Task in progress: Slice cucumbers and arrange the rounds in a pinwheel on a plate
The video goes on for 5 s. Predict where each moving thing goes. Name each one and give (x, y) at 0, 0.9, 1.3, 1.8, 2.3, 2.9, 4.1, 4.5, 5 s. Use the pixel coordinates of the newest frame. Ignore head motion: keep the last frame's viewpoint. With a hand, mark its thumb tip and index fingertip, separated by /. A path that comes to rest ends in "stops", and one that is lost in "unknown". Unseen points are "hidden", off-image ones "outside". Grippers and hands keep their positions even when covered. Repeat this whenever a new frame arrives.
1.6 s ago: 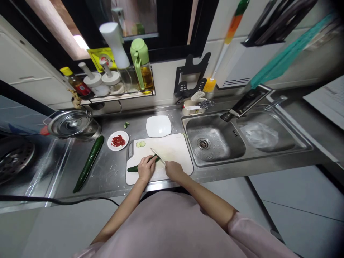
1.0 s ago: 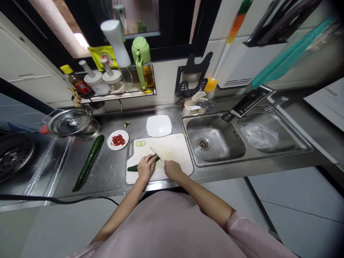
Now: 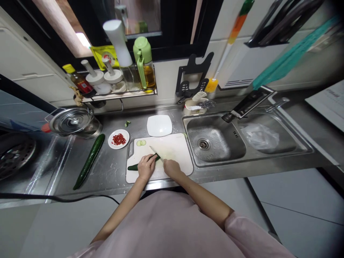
kitchen knife with black handle: (160, 158) (174, 157) (174, 158) (175, 155) (176, 155) (174, 152) (163, 159) stops
cucumber slice: hidden (162, 152) (163, 153) (147, 144) stops
left hand: (154, 159)/(157, 155) (160, 152)/(160, 149) (161, 151)/(161, 151) (145, 143)/(145, 144) (145, 141)/(145, 142) (142, 146)/(142, 145) (153, 161)/(157, 157) stops
right hand: (166, 163)/(165, 164) (176, 158)/(172, 150) (177, 159)/(174, 152) (182, 159)/(179, 151) (183, 159)/(181, 151) (180, 156)/(178, 154) (168, 166)/(169, 167) stops

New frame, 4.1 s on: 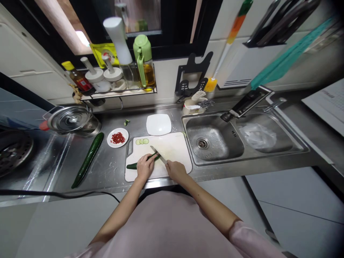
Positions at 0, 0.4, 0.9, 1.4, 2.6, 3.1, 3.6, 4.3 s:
kitchen knife with black handle: (162, 158) (162, 157) (162, 158) (161, 157) (160, 157) (158, 156) (161, 154) (174, 148)
left hand: (152, 160)/(156, 155) (153, 160)/(156, 156) (153, 160)/(156, 155) (153, 160)/(156, 155) (152, 159)/(156, 155) (153, 159)/(156, 155) (153, 158)/(156, 154) (153, 145)/(153, 138)
right hand: (167, 164)/(168, 165) (167, 164)/(167, 165) (167, 165)/(167, 166) (166, 164)/(166, 165) (165, 163)/(164, 164) (164, 162)/(162, 162) (165, 159)/(166, 159) (177, 154)/(176, 142)

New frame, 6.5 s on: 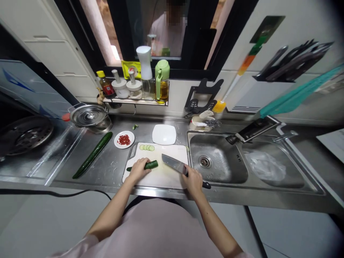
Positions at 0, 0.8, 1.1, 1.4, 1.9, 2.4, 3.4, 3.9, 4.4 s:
kitchen knife with black handle: (180, 167) (170, 167) (165, 167) (159, 169) (158, 169) (157, 167) (157, 168) (156, 168) hidden
right hand: (185, 174)/(185, 165) (175, 172)/(174, 170) (168, 174)/(168, 173) (163, 175)/(162, 174) (161, 176)/(161, 172) (161, 176)/(160, 175) stops

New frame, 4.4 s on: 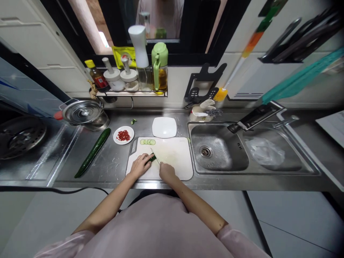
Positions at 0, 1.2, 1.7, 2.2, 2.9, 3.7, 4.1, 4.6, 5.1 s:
kitchen knife with black handle: hidden (173, 157) (174, 156) (177, 162) (182, 161) (178, 159) (170, 158) (163, 160) (160, 161)
cucumber slice: hidden (161, 151) (160, 151) (157, 145) (157, 142) stops
left hand: (150, 162)/(154, 155) (147, 155)/(145, 148) (160, 153)/(156, 145) (157, 145)/(156, 145) (155, 141)/(155, 138) (145, 142)/(144, 142) (151, 158)/(153, 153) stops

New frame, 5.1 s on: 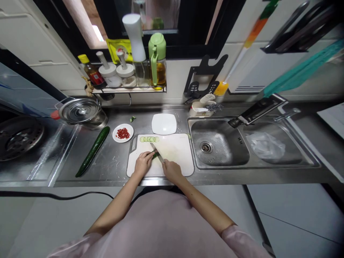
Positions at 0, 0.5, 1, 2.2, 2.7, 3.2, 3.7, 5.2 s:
kitchen knife with black handle: (161, 158) (160, 157) (161, 157) (159, 157) (159, 157) (159, 157) (157, 156) (178, 155)
left hand: (152, 157)/(155, 152) (152, 156)/(155, 152) (152, 156)/(155, 152) (152, 156)/(155, 152) (152, 156)/(155, 152) (152, 156)/(155, 152) (152, 156)/(155, 152) (164, 149)/(165, 148)
right hand: (164, 163)/(164, 164) (164, 163)/(164, 164) (164, 163)/(164, 164) (163, 163)/(162, 164) (162, 163)/(162, 164) (162, 165)/(161, 164) (161, 163)/(160, 163) (179, 160)/(178, 150)

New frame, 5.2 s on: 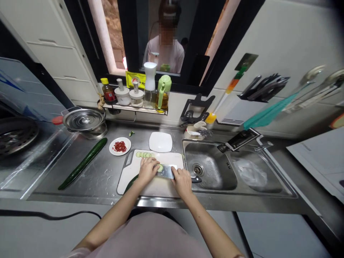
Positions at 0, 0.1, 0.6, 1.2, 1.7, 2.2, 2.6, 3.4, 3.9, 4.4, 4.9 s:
kitchen knife with black handle: (172, 173) (173, 175) (177, 180) (178, 181) (179, 180) (176, 179) (174, 179) (170, 180) (160, 175) (156, 175) (154, 174)
cucumber slice: (160, 168) (162, 171) (163, 169) (156, 156) stops
left hand: (159, 165)/(160, 164) (161, 168)/(160, 168) (160, 166)/(160, 167) (153, 154)/(153, 156) (153, 152)/(153, 154) (148, 168)/(147, 167) (147, 175)/(149, 168) stops
right hand: (173, 178)/(172, 167) (174, 180)/(174, 170) (180, 185)/(180, 176) (182, 187)/(182, 178) (182, 186)/(183, 178) (179, 185)/(180, 177) (178, 185)/(178, 178) (174, 185)/(174, 179) (163, 179)/(163, 182) (159, 180)/(159, 181) (158, 181)/(157, 181)

